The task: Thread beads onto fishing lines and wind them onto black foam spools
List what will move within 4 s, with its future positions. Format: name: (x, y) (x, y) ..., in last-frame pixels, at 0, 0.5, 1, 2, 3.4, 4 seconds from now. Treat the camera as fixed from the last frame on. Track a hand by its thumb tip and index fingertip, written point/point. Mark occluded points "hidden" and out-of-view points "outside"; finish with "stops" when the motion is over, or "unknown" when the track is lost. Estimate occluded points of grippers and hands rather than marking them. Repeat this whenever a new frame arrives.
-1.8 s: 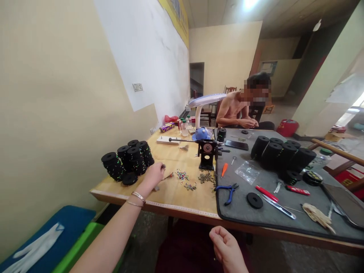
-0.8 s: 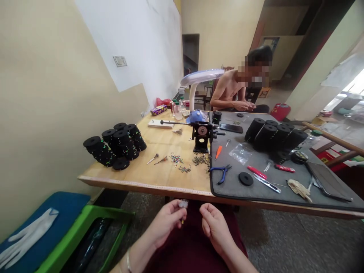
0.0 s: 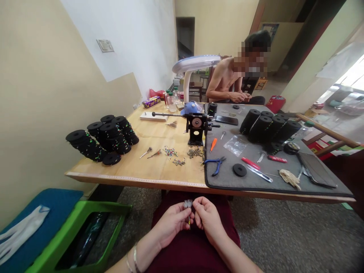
bunch of grey beads on wire threaders: (188, 206) (187, 206) (182, 204) (180, 203) (185, 205) (184, 204)
left hand: (193, 209)/(194, 211) (194, 210)/(195, 210) (190, 206)/(187, 209) (189, 204)/(185, 209) (193, 206)/(191, 211) (193, 206)/(191, 210)
right hand: (194, 199)/(195, 206) (193, 200)/(196, 208) (194, 203)/(198, 210) (193, 207)/(196, 215) (193, 200)/(194, 206) (192, 200)/(195, 207)

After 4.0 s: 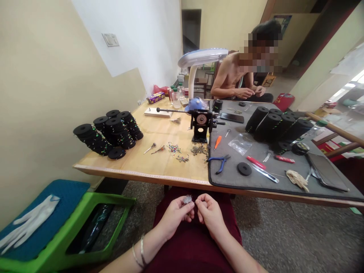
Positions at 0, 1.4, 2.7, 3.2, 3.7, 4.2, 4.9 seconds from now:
bunch of grey beads on wire threaders: (187, 200) (185, 200) (188, 204) (189, 205) (190, 205) (185, 203) (180, 205)
left hand: (196, 203)/(193, 206) (191, 201)/(188, 207) (193, 205)/(191, 210) (194, 205)/(191, 211) (196, 207)/(193, 213) (195, 204)/(192, 209) (190, 210)/(185, 211)
right hand: (195, 197)/(198, 203) (197, 201)/(200, 207) (194, 201)/(196, 205) (194, 200)/(197, 205) (201, 195)/(202, 200) (196, 199)/(198, 204) (201, 210)/(199, 215)

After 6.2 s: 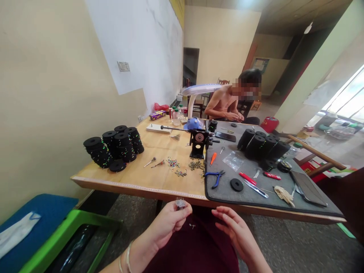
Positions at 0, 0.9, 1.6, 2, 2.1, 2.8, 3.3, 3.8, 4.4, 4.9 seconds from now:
bunch of grey beads on wire threaders: (180, 204) (152, 178) (151, 175) stops
silver thread snips: (257, 189) (257, 189) (257, 189) (257, 189) (257, 189) (252, 185) (231, 211) (205, 219) (220, 209) (255, 192)
thin fishing line with beads: (192, 226) hidden (195, 210) (193, 211) (192, 212) (195, 220) (197, 227) (199, 235) (198, 232) (193, 225)
left hand: (193, 207)/(188, 213) (152, 182)/(153, 183) (195, 210)/(195, 212) (194, 207)/(194, 212) (193, 205)/(193, 212) (195, 211)/(191, 217) (199, 216)/(195, 222) (201, 218)/(195, 225) (200, 219)/(197, 221) (200, 221)/(199, 213)
right hand: (223, 214)/(218, 210) (195, 207)/(196, 215) (195, 210)/(196, 220) (192, 211)/(191, 218) (192, 213)/(191, 218) (261, 193)/(257, 193) (236, 212)/(232, 212) (206, 221)/(206, 228) (223, 213)/(221, 215) (253, 193)/(256, 193)

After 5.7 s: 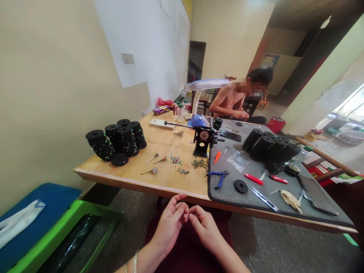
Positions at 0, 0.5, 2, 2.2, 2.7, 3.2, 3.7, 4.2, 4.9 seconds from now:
thin fishing line with beads: (188, 215) hidden (172, 189) (172, 190) (173, 190) (174, 191) (180, 192) (184, 193) (201, 203)
left hand: (186, 204)/(184, 196) (150, 218)/(149, 214) (171, 209)/(171, 188) (169, 209)/(169, 188) (168, 208)/(170, 188) (165, 207)/(171, 189) (165, 208)/(171, 190) (180, 197)/(183, 189) (200, 199)/(194, 206)
right hand: (190, 215)/(187, 220) (185, 196)/(185, 202) (175, 189)/(176, 195) (176, 189)/(177, 195) (178, 190)/(178, 195) (179, 190)/(180, 195) (189, 192)/(187, 195) (190, 196)/(188, 198) (209, 209)/(204, 211)

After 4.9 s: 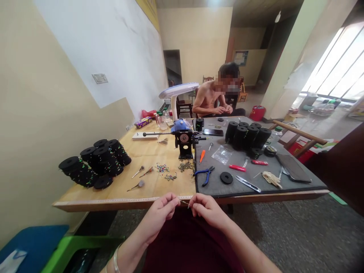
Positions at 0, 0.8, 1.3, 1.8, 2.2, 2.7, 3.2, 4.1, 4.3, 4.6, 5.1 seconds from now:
thin fishing line with beads: (185, 202) (192, 201) (192, 200) (191, 199) (193, 199) (192, 199) (193, 198) (190, 200) stops
left hand: (181, 198)/(178, 207) (184, 198)/(181, 205) (187, 197)/(184, 204) (187, 198)/(185, 204) (189, 198)/(187, 205) (187, 198)/(185, 204) (188, 197)/(186, 204) (186, 197)/(183, 203) (187, 198)/(185, 205) (188, 199)/(185, 206) (186, 197)/(183, 203)
right hand: (194, 206)/(189, 209) (208, 202)/(201, 201) (198, 202)/(196, 206) (207, 202)/(205, 206) (202, 201)/(197, 198) (199, 202)/(199, 207) (202, 204)/(198, 202) (200, 204)/(199, 207) (200, 203)/(197, 203) (195, 201)/(193, 205) (200, 204)/(199, 208)

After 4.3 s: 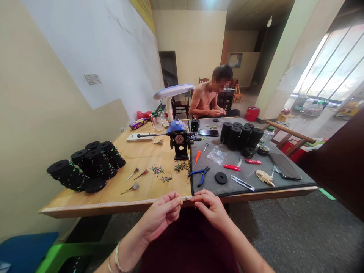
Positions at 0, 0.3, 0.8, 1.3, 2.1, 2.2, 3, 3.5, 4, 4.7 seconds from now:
right hand: (195, 203)/(192, 203) (190, 201)/(188, 205) (194, 204)/(194, 208) (191, 203)/(188, 201) (195, 205)/(191, 203) (193, 204)/(188, 201) (188, 202)/(187, 205) (192, 203)/(190, 208) (187, 204)/(187, 206) (189, 205)/(190, 210)

